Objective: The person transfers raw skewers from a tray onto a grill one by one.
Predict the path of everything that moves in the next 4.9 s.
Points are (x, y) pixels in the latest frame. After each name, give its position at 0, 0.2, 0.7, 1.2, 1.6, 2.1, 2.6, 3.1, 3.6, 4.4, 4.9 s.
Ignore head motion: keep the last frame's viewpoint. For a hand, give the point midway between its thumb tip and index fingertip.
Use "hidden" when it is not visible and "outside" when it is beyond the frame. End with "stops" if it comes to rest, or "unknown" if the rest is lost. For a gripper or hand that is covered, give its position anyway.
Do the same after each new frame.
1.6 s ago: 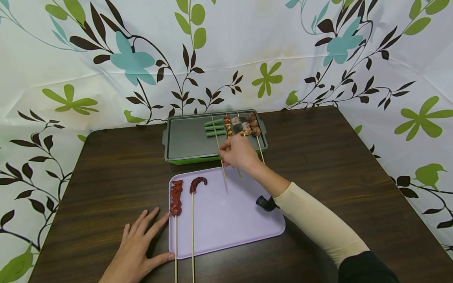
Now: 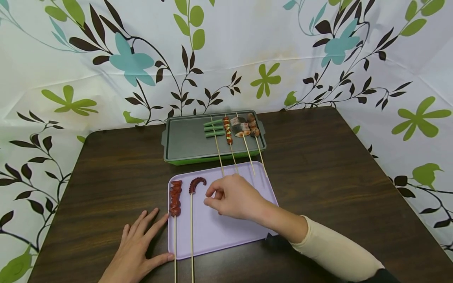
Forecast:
octopus tentacle skewer: (192, 209) (192, 209) (192, 209) (192, 209) (191, 210) (196, 209) (199, 208) (199, 207) (197, 209) (193, 187) (198, 166)
right hand: (202, 205) (197, 220) (192, 238) (189, 241) (188, 242) (196, 239) (203, 236) (203, 235) (202, 236) (199, 216) (200, 190)

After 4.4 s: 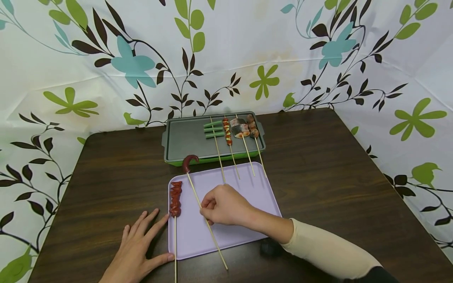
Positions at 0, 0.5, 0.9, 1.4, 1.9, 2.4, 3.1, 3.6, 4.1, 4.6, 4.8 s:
octopus tentacle skewer: (193, 187) (198, 166) (199, 153) (198, 147) stops
right hand: (199, 216) (200, 190) (198, 174) (196, 163) (196, 158) (195, 159) (196, 159) (196, 160) (193, 163) (181, 189) (177, 207)

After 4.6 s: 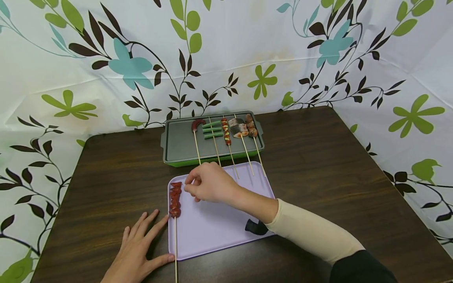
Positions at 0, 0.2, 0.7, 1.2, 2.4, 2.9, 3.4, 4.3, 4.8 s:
red meat skewer: (176, 215) (176, 215) (176, 215) (176, 215) (176, 215) (179, 215) (183, 213) (179, 212) (177, 195)
right hand: (181, 190) (176, 208) (174, 240) (173, 251) (171, 251) (175, 250) (185, 246) (186, 248) (182, 230)

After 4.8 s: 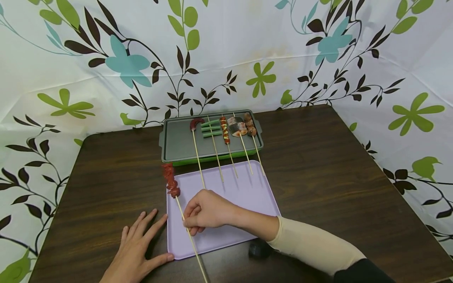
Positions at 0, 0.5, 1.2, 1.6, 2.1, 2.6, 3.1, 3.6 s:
red meat skewer: (176, 194) (181, 170) (181, 153) (183, 150) (182, 145) stops
right hand: (181, 229) (181, 201) (177, 179) (179, 174) (178, 168) stops

